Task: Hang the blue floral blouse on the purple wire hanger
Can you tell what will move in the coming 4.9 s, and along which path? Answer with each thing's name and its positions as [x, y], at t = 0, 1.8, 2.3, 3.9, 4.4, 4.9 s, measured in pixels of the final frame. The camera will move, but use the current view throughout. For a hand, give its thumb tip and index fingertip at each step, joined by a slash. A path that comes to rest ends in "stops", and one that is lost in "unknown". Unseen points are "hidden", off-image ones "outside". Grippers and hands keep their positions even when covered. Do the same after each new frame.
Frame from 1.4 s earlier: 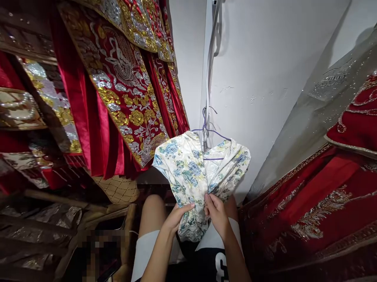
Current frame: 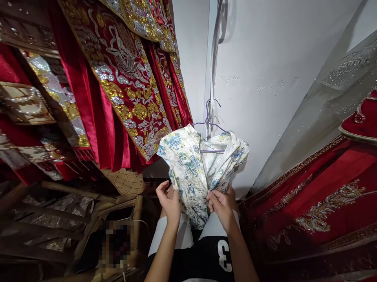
blue floral blouse: [197, 172] [202, 163] [213, 180] [205, 174] [209, 163] [205, 171]
purple wire hanger: [209, 127] [204, 130] [198, 131] [218, 134] [210, 122] [209, 125]
left hand: [178, 187]/[171, 182] [161, 160]/[159, 159] [186, 173]/[188, 177] [182, 143]/[188, 141] unknown
right hand: [207, 191]/[208, 201] [208, 180]/[209, 188] [216, 182]/[214, 193] [231, 153]/[228, 148] [246, 141]/[244, 144] [256, 140]/[236, 141]

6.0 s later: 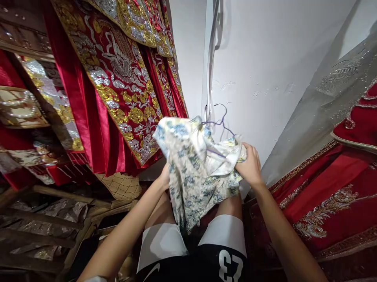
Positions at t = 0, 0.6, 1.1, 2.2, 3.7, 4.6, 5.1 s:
blue floral blouse: [197, 168] [200, 176] [198, 172] [202, 170] [205, 176] [204, 208] [204, 194]
purple wire hanger: [219, 127] [208, 131] stops
left hand: [188, 155]/[194, 155] [197, 195]/[192, 183] [190, 190]/[181, 185] [214, 206]/[214, 211] [170, 175]/[171, 175] [189, 185]/[193, 177] [186, 205]/[176, 210]
right hand: [232, 158]/[239, 144] [210, 188]/[210, 195] [209, 197]/[211, 205] [216, 167]/[213, 176] unknown

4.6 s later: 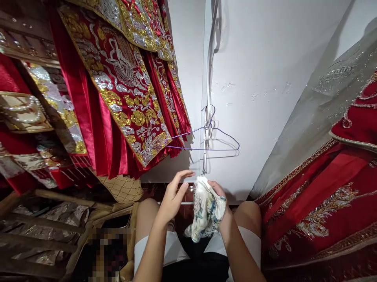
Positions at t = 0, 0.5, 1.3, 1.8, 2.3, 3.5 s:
blue floral blouse: [206, 208] [205, 194] [209, 193] [204, 183] [205, 189] [218, 190]
purple wire hanger: [206, 137] [206, 137] [206, 137] [221, 137] [219, 140] [218, 143]
left hand: [191, 185]/[195, 177] [188, 205]/[178, 211] [202, 208]/[206, 199] [174, 164]/[176, 165] [181, 145]/[179, 151] [202, 195]/[205, 190]
right hand: [205, 180]/[199, 190] [213, 159]/[208, 154] [214, 152]/[216, 156] [235, 150]/[236, 154] [233, 156]/[231, 159] [232, 158]/[231, 162]

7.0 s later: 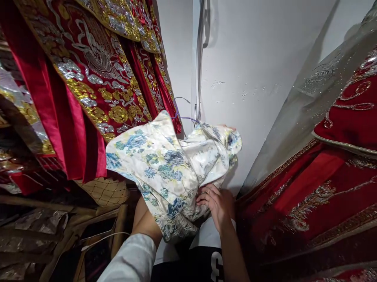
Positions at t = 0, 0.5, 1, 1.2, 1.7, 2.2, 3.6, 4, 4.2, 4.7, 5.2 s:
blue floral blouse: [171, 168] [185, 173] [183, 173] [186, 171] [187, 172] [195, 167] [192, 173] [187, 171] [190, 169] [196, 182] [195, 192]
right hand: [209, 190]/[203, 188] [208, 190]/[205, 200] [191, 192]/[195, 197] [193, 193]/[194, 202] [193, 198]/[193, 205] [197, 159]/[195, 164] unknown

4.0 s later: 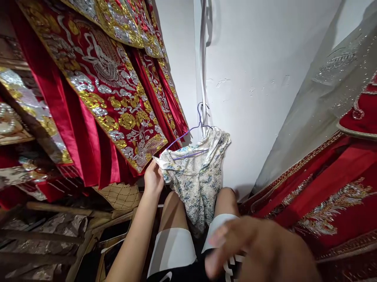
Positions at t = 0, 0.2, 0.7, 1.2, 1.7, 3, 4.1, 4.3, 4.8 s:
blue floral blouse: [197, 174] [201, 171] [208, 185] [207, 195] [195, 189] [209, 178] [211, 176] [209, 176] [168, 221]
purple wire hanger: [197, 135] [197, 135] [197, 135] [197, 135] [204, 139] [204, 132] [203, 131] [202, 130] [153, 171]
left hand: [159, 158]/[160, 160] [173, 168]/[174, 169] [191, 183]/[191, 171] [190, 209]/[187, 213] [168, 174]/[169, 179] [173, 143]/[178, 144] [175, 141]/[178, 146] [172, 140]/[174, 146] [161, 145]/[173, 160]
right hand: outside [201, 186]/[193, 180] [197, 191]/[196, 193] [220, 157]/[214, 147] [219, 156]/[219, 157] [235, 143]/[238, 137] [243, 147]/[230, 152] [257, 135]/[241, 138] [203, 181]/[200, 168]

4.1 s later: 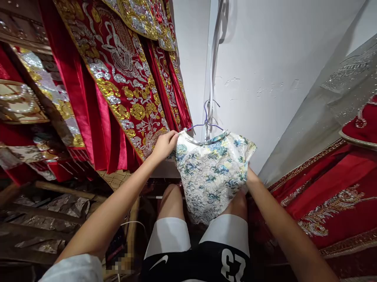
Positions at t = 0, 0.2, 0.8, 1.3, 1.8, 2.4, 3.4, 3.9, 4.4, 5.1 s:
blue floral blouse: [211, 171] [209, 171] [168, 208] [192, 188] [208, 174] [198, 177] [211, 164] [207, 159] [204, 156] [213, 185]
purple wire hanger: [206, 128] [206, 126] [156, 161] [185, 145] [209, 131] stops
left hand: [179, 135]/[181, 140] [176, 134]/[177, 140] [165, 138]/[175, 153] unknown
right hand: [244, 147]/[230, 150] [258, 136]/[243, 137] [203, 175]/[201, 162] unknown

